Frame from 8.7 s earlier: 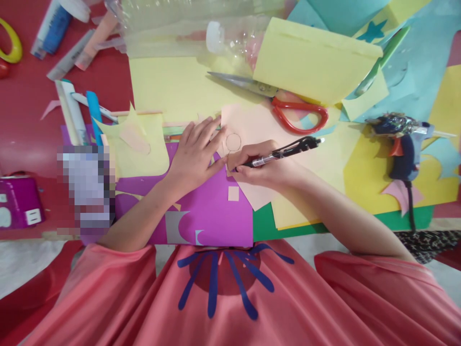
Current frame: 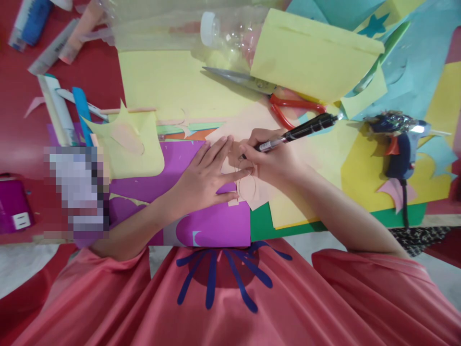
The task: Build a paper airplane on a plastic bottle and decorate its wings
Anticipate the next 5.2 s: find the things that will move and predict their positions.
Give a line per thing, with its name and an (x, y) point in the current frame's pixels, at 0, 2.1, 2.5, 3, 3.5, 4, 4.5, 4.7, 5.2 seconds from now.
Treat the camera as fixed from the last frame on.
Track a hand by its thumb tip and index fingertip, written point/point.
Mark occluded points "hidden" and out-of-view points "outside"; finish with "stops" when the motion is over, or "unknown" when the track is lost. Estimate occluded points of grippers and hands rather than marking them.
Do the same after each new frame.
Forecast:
black pen: (288, 136) hidden (312, 128) (297, 136) (302, 135) (306, 133) (319, 123) (304, 130) (298, 131)
left hand: (232, 192)/(250, 170) (234, 192)/(251, 170) (234, 183)/(240, 166) (233, 183)/(240, 168) (233, 184)/(243, 167) (234, 184)/(242, 167) (240, 195)/(247, 178) stops

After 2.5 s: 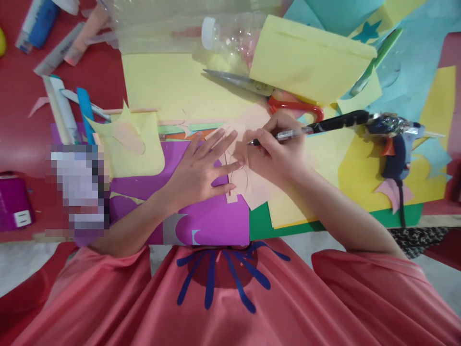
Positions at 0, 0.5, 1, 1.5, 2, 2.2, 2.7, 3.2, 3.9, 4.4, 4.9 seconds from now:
black pen: (308, 129) (295, 137) (299, 135) (303, 133) (316, 124) (301, 131) (295, 132) (301, 130) (308, 123) (305, 119) (315, 111)
peach paper strip with drawn propeller: (238, 158) (238, 158) (238, 159) (239, 159) (242, 167) stops
left hand: (233, 183)/(239, 166) (232, 183)/(239, 168) (233, 184)/(242, 167) (233, 184)/(241, 167) (239, 194)/(246, 178) stops
right hand: (249, 130)/(272, 144) (239, 149)/(265, 148) unknown

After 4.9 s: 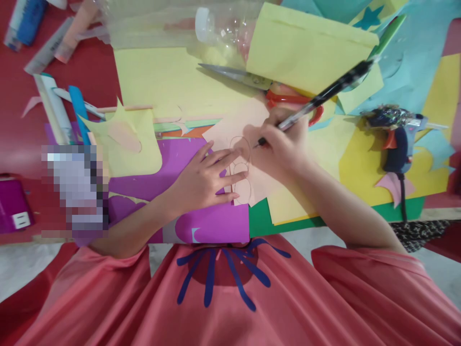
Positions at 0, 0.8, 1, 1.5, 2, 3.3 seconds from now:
black pen: (313, 104) (290, 136) (284, 143) (254, 146) (196, 172) hidden
peach paper strip with drawn propeller: (240, 165) (240, 168) (241, 163) (203, 119) (187, 113) (166, 125)
scissors with red and yellow handles: (268, 88) (268, 88) (268, 88) (268, 88) (268, 88) (355, 33)
left hand: (238, 192)/(246, 175) (213, 151)/(211, 163) (220, 158)/(228, 151) (206, 140)/(206, 123) (206, 139)/(195, 120) (194, 138)/(197, 151)

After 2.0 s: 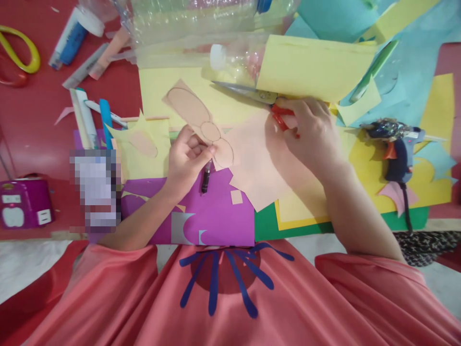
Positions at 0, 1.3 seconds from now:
peach paper strip with drawn propeller: (202, 123) (184, 133)
scissors with red and yellow handles: (274, 101) (349, 63)
left hand: (218, 146)/(208, 128) (207, 145)/(209, 156)
right hand: (286, 126)/(275, 113) (305, 136)/(307, 89)

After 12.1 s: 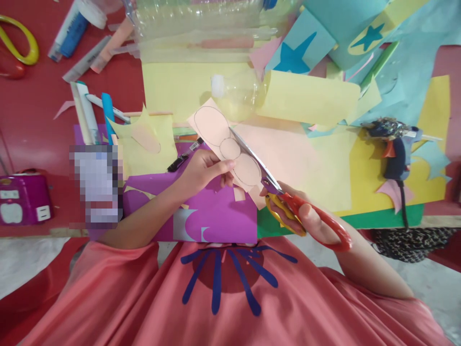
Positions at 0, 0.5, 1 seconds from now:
left hand: (243, 166)/(231, 181) (232, 160)/(228, 177) (224, 154)/(209, 169)

